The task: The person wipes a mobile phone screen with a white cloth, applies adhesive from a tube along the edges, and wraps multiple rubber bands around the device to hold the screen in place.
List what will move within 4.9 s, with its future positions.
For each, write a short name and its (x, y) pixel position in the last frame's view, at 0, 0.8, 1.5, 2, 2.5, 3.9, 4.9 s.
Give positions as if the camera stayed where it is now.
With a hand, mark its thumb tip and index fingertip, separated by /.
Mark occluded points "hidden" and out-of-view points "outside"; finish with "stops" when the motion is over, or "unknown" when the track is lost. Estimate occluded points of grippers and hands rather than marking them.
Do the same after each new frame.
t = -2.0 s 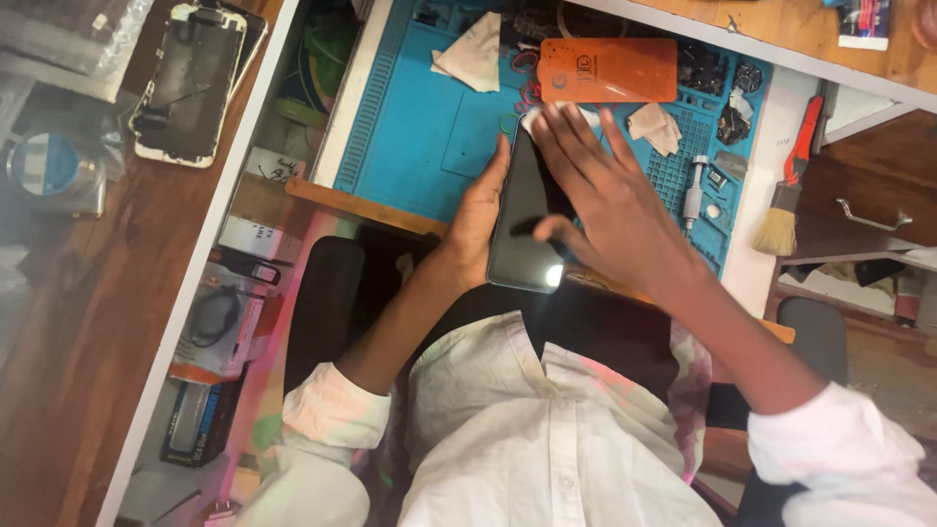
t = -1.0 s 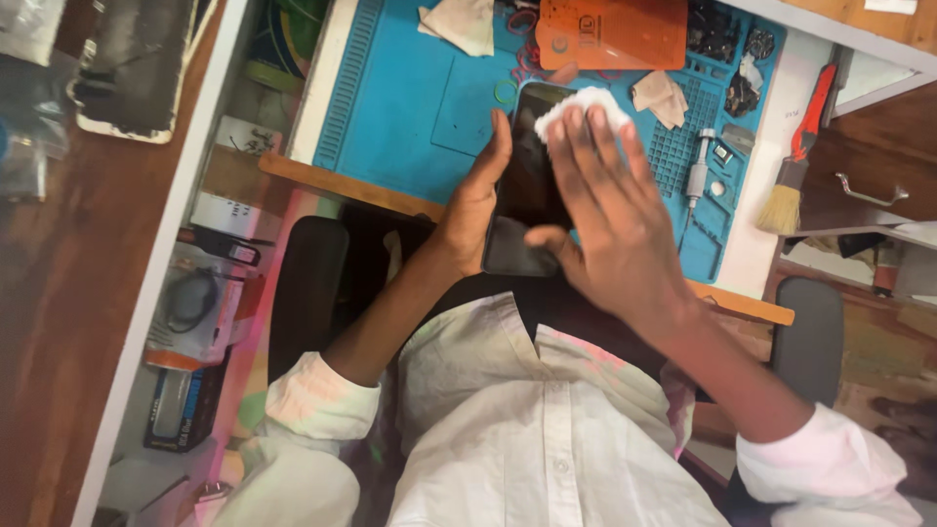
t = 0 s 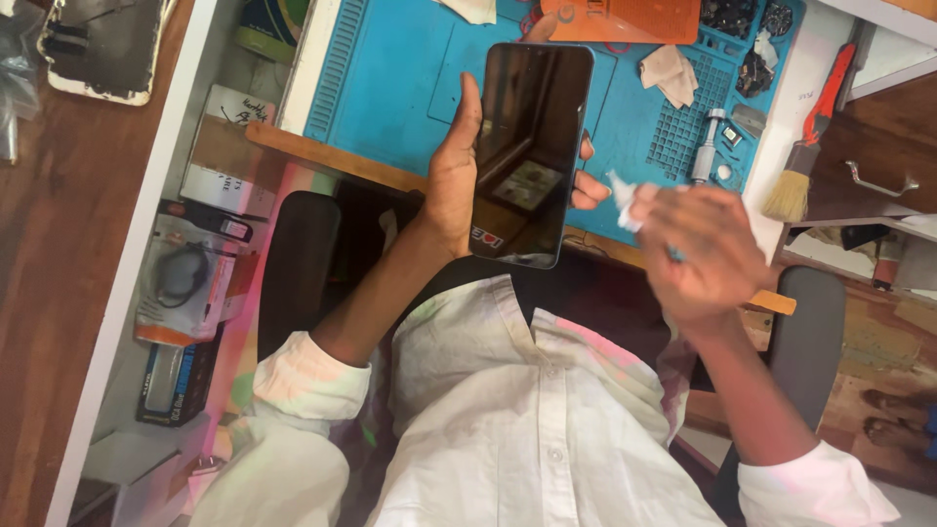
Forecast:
blue-edged smartphone: (530, 154) (546, 173) (529, 152) (447, 96) (436, 94) (481, 129) (451, 111)
small white wiping cloth: (627, 202) (642, 164) (659, 153) (673, 152) stops
orange plastic screen film: (619, 18) (619, 18) (619, 18) (612, 3) (617, 63) stops
pink rubber band: hidden hidden hidden hidden hidden (545, 104) (553, 155)
left hand: (459, 78)/(577, 99) (474, 89)/(580, 64) (454, 83)/(572, 119) (358, 41)/(475, 37) (352, 36)/(464, 29) (531, 120)/(528, 105) (495, 126)/(483, 126)
right hand: (637, 213)/(640, 214) (665, 154)/(663, 137) (680, 146)/(675, 123) (603, 59)/outside (607, 62)/(623, 30) (558, 110)/(555, 94) (711, 161)/(651, 139)

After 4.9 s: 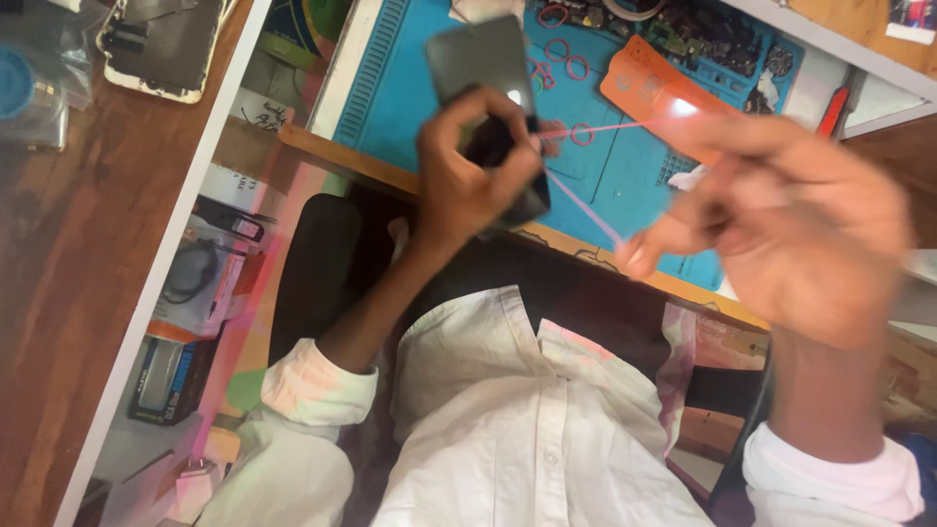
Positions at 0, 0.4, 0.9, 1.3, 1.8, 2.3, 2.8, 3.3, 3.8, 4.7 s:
blue-edged smartphone: (489, 126) (579, 187) (580, 208) (586, 228) (549, 193) (530, 175) (519, 172) (518, 174) (521, 163) (502, 112)
pink rubber band: (593, 173) (702, 162) (623, 198) (639, 223) (579, 188) (554, 173) (542, 170) (540, 172) (545, 156) (485, 112)
left hand: (530, 142)/(519, 141) (588, 176)/(561, 71) (585, 226)/(602, 203) (584, 250)/(613, 227) (555, 159)/(580, 157) (534, 130)/(566, 107) (478, 102)/(547, 126) (483, 104)/(532, 127) (449, 129)/(493, 99) (525, 115)/(523, 57)
right hand: (757, 187)/(698, 164) (639, 206)/(717, 70) (588, 273)/(605, 168) (602, 310)/(615, 189) (569, 295)/(559, 223) (603, 250)/(588, 208) (573, 269)/(578, 217) (569, 267)/(573, 225) (570, 262)/(577, 208) (584, 142)/(586, 130)

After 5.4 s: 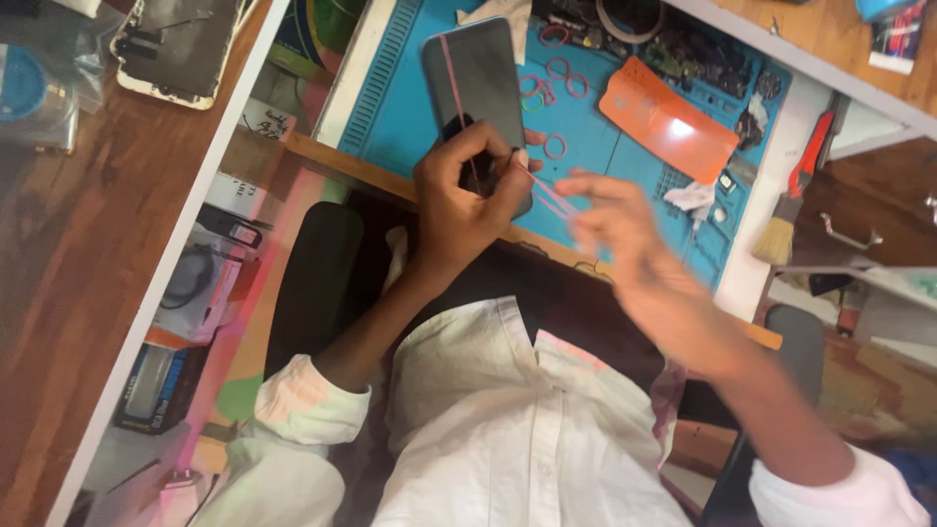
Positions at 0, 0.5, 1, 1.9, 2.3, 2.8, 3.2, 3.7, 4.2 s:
blue-edged smartphone: (477, 117) (528, 149) (552, 192) (515, 180) (509, 175) (495, 172) (491, 168) stops
pink rubber band: (460, 111) (502, 147) (526, 189) (491, 186) (489, 182) (475, 179) stops
pink rubber band: (548, 195) (691, 79) (607, 155) (544, 184) (537, 172) (520, 169) (520, 165) (514, 163) (511, 166)
left hand: (525, 149)/(508, 176) (530, 161)/(484, 45) (558, 221)/(571, 209) (478, 154)/(552, 129) (473, 125)/(540, 115) (479, 117)/(516, 133) (477, 121)/(494, 119) (473, 117)/(498, 114) (469, 116)/(500, 117)
right hand: (604, 260)/(575, 253) (655, 114)/outside (587, 239)/(577, 69) (541, 296)/(515, 276) (586, 259)/(555, 210) (551, 269)/(555, 225) (550, 263)/(557, 234) (540, 258)/(550, 231) (543, 261)/(550, 227)

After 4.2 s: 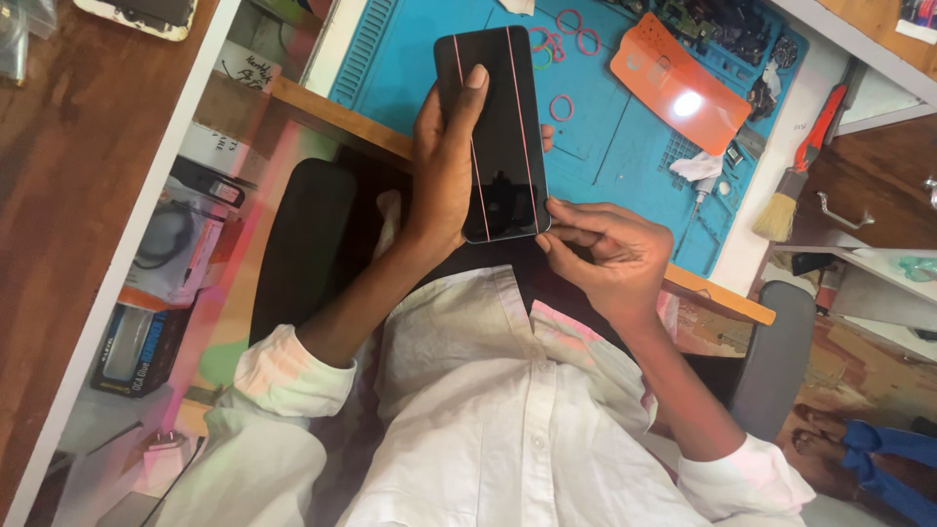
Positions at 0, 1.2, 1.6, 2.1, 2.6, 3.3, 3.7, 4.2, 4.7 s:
blue-edged smartphone: (492, 135) (487, 91) (483, 94) (461, 67) (543, 135) (598, 270) (588, 218) (624, 230) (599, 287)
pink rubber band: (473, 146) (465, 93) (464, 94) (436, 52) (522, 107) (588, 252) (561, 198) (591, 213) (599, 282)
pink rubber band: (523, 130) (513, 86) (509, 94) (487, 58) (569, 137) (616, 295) (602, 227) (639, 239) (613, 308)
pink rubber band: (561, 107) (561, 107) (574, 97) (577, 180) (771, 253) (657, 275) (614, 239) (706, 192) (649, 287)
left hand: (477, 71)/(510, 75) (498, 69)/(492, 28) (539, 107)/(540, 76) (508, 98)/(498, 113) (557, 190)/(542, 179) (590, 309)/(634, 136) (597, 232)/(609, 115) (637, 244)/(615, 119) (587, 319)/(669, 224)
right hand: (546, 238)/(556, 202) (586, 145)/(588, 119) (581, 102)/(587, 95) (617, 296)/(615, 277) (759, 363)/(784, 243) (654, 359)/(611, 227) (700, 378)/(661, 382) (799, 349)/(933, 193) (628, 305)/(613, 261)

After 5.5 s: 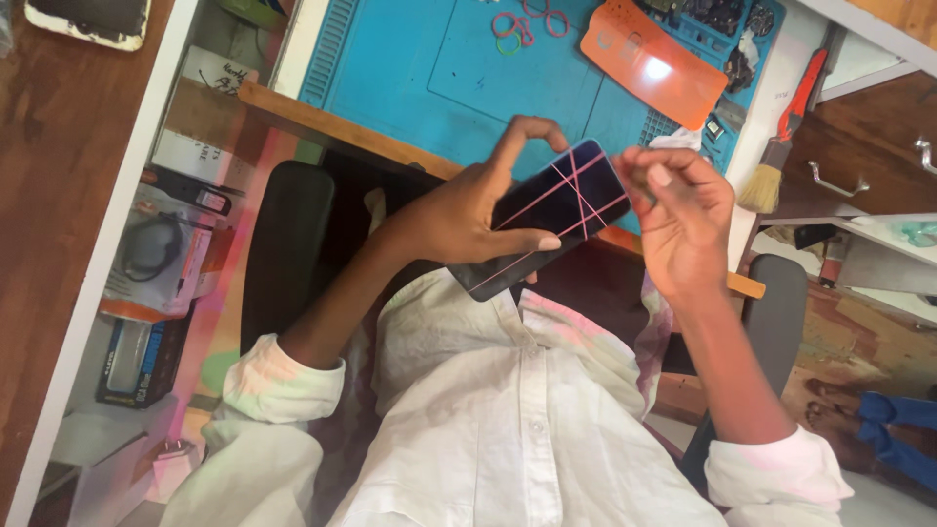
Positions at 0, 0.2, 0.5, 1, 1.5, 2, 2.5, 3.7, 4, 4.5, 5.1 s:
blue-edged smartphone: (542, 218) (526, 203) (518, 204) (487, 172) (448, 93) (443, 88) (447, 95) (626, 328) (591, 308) (656, 288) (606, 293)
pink rubber band: (533, 202) (512, 184) (505, 181) (466, 153) (423, 94) (423, 80) (424, 89) (548, 231) (582, 269) (625, 262) (627, 241)
pink rubber band: (556, 237) (540, 219) (527, 224) (501, 184) (471, 92) (472, 79) (476, 84) (574, 260) (600, 306) (678, 290) (659, 281)
pink rubber band: (575, 190) (562, 171) (554, 167) (516, 122) (443, 27) (443, 33) (436, 33) (505, 303) (522, 370) (621, 393) hidden
pink rubber band: hidden hidden hidden hidden (525, 26) (520, 104) (603, 124) (647, 312) (642, 307) (734, 277) (686, 305)
left hand: (550, 246)/(551, 144) (548, 228)/(541, 118) (533, 226)/(530, 129) (501, 180)/(487, 94) (468, 88)/(424, 6) (497, 106)/(485, 104) (503, 124)/(489, 129) (598, 281)/(681, 299) (604, 368)/(628, 260) (698, 347)/(646, 215) (605, 286)/(671, 264)
right hand: (659, 176)/(650, 158) (580, 232)/(607, 146) (606, 183)/(595, 143) (561, 154)/(548, 95) (535, 6)/outside (538, 103)/(528, 116) (693, 124)/outside (614, 363)/(631, 264) (742, 457)/(671, 444) (817, 376)/outside (657, 329)/(638, 255)

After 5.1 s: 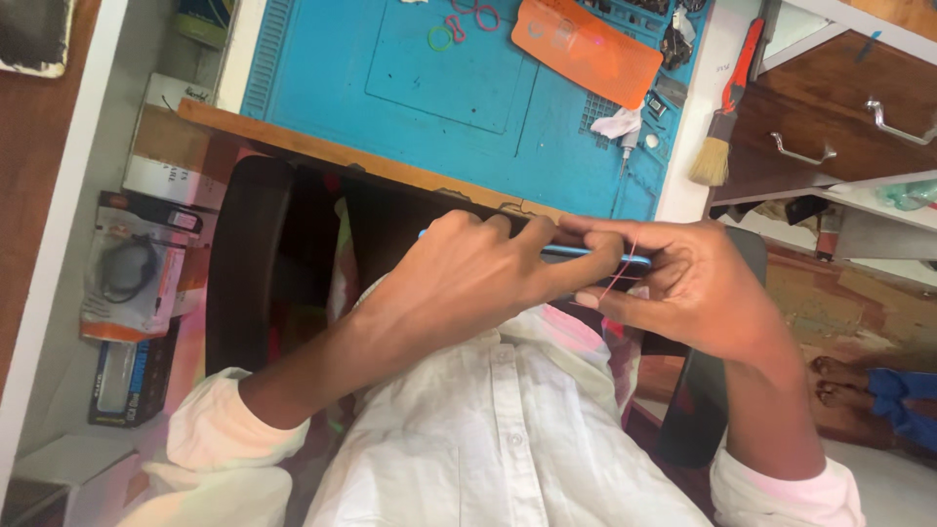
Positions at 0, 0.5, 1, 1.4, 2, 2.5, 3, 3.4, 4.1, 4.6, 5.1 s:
blue-edged smartphone: (545, 266) (548, 231) (522, 234) (516, 238) (508, 236) (459, 218) (400, 192) (409, 148) (487, 182) (530, 331) (531, 300)
pink rubber band: (548, 211) (553, 198) (521, 198) (512, 202) (505, 204) (435, 197) (373, 186) (385, 141) (465, 147) (530, 317) hidden
pink rubber band: (582, 247) (574, 243) (545, 238) (538, 240) (531, 243) (463, 221) (417, 186) (433, 143) (514, 155) (547, 351) (523, 327)
pink rubber band: hidden hidden (463, 300) (459, 303) (437, 295) (418, 289) (398, 257) hidden hidden hidden hidden
pink rubber band: (621, 272) (593, 212) (562, 203) (554, 206) (550, 208) (483, 161) (404, 115) (397, 79) (494, 104) (581, 319) (588, 299)
pink rubber band: hidden hidden hidden hidden hidden hidden (464, 5) (480, 140) (715, 304) (641, 329) (569, 285)
left hand: (542, 259)/(596, 231) (547, 291)/(578, 147) (526, 287)/(537, 155) (524, 289)/(493, 182) (519, 284)/(521, 164) (488, 259)/(454, 151) (419, 217)/(396, 124) (474, 175)/(460, 138) (508, 230)/(491, 230) (511, 388)/(578, 268) (493, 359)/(580, 256)
right hand: (599, 300)/(576, 228) (663, 208)/(685, 153) (631, 229)/(611, 185) (576, 241)/(611, 166) (602, 231)/(616, 166) (554, 172)/(547, 113) (474, 20)/(477, 6) (502, 144)/(495, 142) (802, 391)/(754, 291) (623, 374)/(606, 249) (563, 333)/(543, 254)

